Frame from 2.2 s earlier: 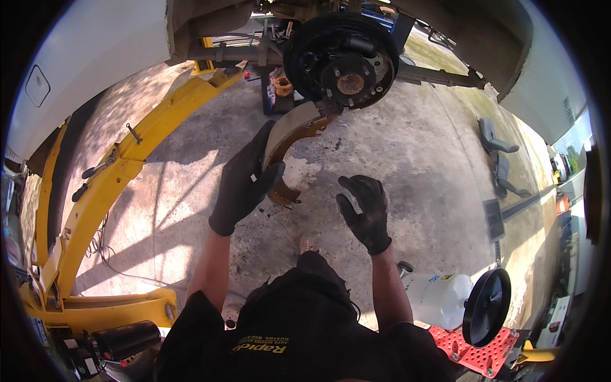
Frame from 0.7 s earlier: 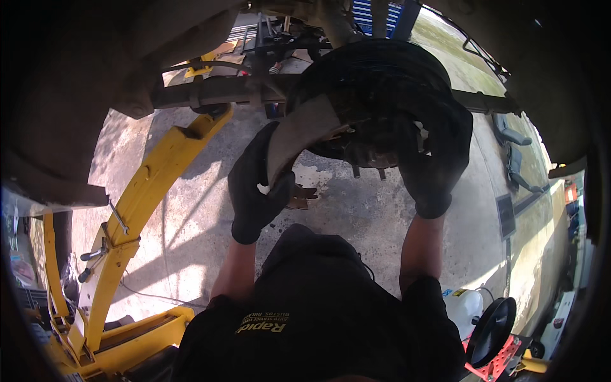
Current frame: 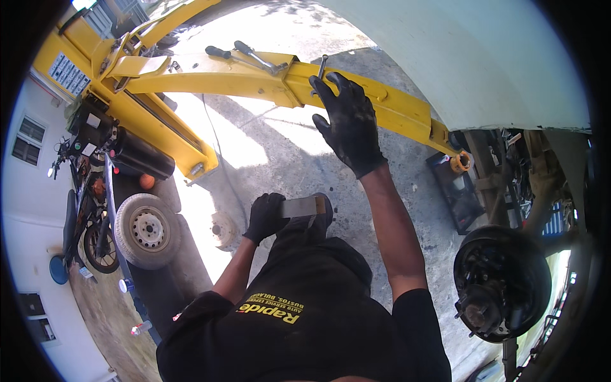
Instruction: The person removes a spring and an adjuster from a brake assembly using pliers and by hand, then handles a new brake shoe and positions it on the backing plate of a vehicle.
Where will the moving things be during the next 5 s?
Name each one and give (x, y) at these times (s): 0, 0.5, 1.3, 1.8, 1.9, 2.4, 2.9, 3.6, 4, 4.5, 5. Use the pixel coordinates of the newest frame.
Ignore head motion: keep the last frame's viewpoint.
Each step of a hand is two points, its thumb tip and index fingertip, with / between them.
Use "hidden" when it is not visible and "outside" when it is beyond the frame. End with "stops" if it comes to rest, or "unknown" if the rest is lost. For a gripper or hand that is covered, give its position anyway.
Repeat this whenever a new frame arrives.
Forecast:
curved brake shoe: (299, 207) (292, 195) (285, 181) (283, 195) (284, 196) (294, 189) (285, 195) (285, 192) (280, 187) (266, 178) (429, 220)
steel combination wrench: (321, 71) (380, 112) (512, 317) (517, 306) (518, 306) (527, 298) (529, 289) (532, 273) (378, 107) (346, 83) (357, 89)
left hand: (288, 217)/(283, 202) (233, 228)/(227, 223) (269, 195)/(267, 185) (275, 203)/(273, 192) (276, 203)/(274, 193) (276, 204)/(275, 192) (279, 204)/(279, 192) (277, 203)/(276, 190) (267, 198)/(266, 188) (252, 189)/(250, 179) (401, 226)/(435, 198)
right hand: (324, 111)/(324, 89) (377, 119)/(393, 112) (492, 326)/(507, 320) (483, 330)/(513, 315) (484, 328)/(512, 315) (493, 312)/(517, 305) (540, 310)/(550, 301) (513, 303)/(531, 289) (387, 122)/(390, 114) (355, 91)/(355, 82) (501, 325)/(511, 325)

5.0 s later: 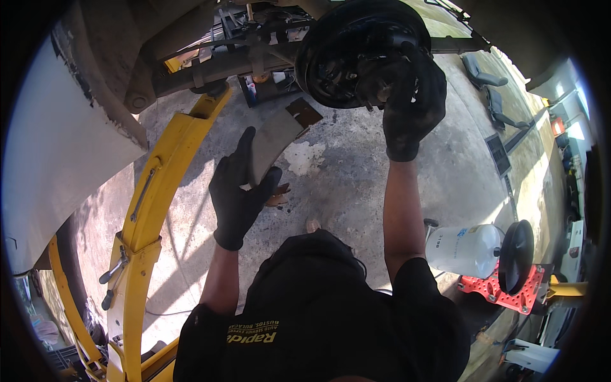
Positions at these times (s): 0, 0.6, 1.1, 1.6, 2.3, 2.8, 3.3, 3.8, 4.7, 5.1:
curved brake shoe: (270, 143) (322, 58) stops
left hand: (272, 174)/(249, 135) (316, 80)/(307, 49) (320, 74)/(305, 59) (317, 71)/(310, 51) (316, 69)/(312, 54) (314, 68)/(309, 50) (311, 73)/(311, 56) (316, 76)/(310, 62) (313, 73)/(309, 56) (316, 74)/(306, 62)
right hand: (402, 65)/(404, 51) (404, 14)/(407, 3) (404, 13)/(409, 4) (403, 13)/(409, 3) (403, 13)/(408, 2) (401, 15)/(411, 1) stops

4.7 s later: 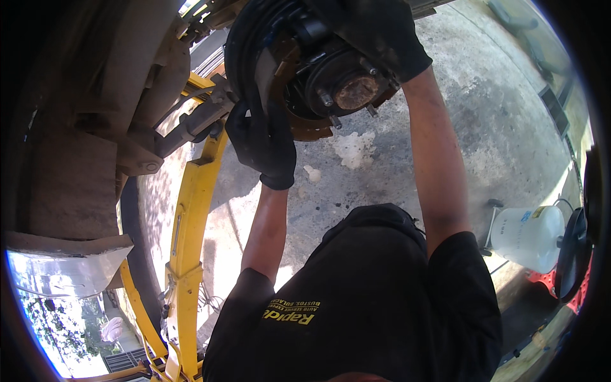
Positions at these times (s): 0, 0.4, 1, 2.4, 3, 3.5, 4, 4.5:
curved brake shoe: (273, 78) (269, 82) (269, 81) (277, 83) (282, 81) (267, 112) (269, 118) (269, 117)
left hand: (272, 101)/(253, 89) (273, 103)/(254, 96) (266, 98)/(251, 97) (278, 105)/(259, 93) (283, 109)/(263, 91) (268, 131)/(244, 123) (268, 135)/(247, 122) (271, 132)/(245, 115)
right hand: outside outside outside outside (393, 1)/outside (391, 2)/outside (395, 3)/outside outside

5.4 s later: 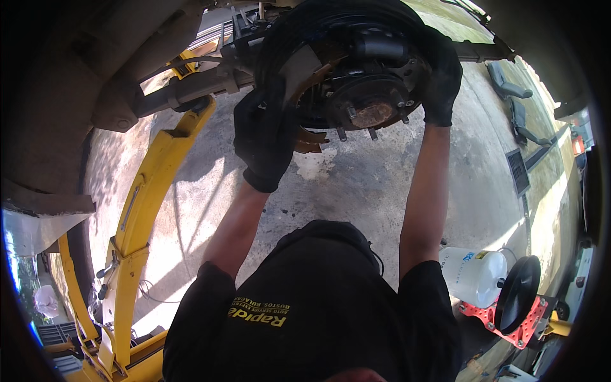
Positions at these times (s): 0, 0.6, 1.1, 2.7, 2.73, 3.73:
curved brake shoe: (299, 81) (210, 216) (175, 345) (143, 182) (137, 190) hidden
left hand: (284, 108)/(279, 83) (222, 227)/(192, 222) (179, 351)/(164, 351) (180, 348)/(179, 343) (175, 353)/(176, 349) (154, 379)/(152, 373)
right hand: (424, 52)/(427, 30) (405, 99)/(410, 77) (221, 348)/(190, 337) (146, 180)/(141, 163) (142, 191)/(139, 174) (153, 365)/(146, 357)

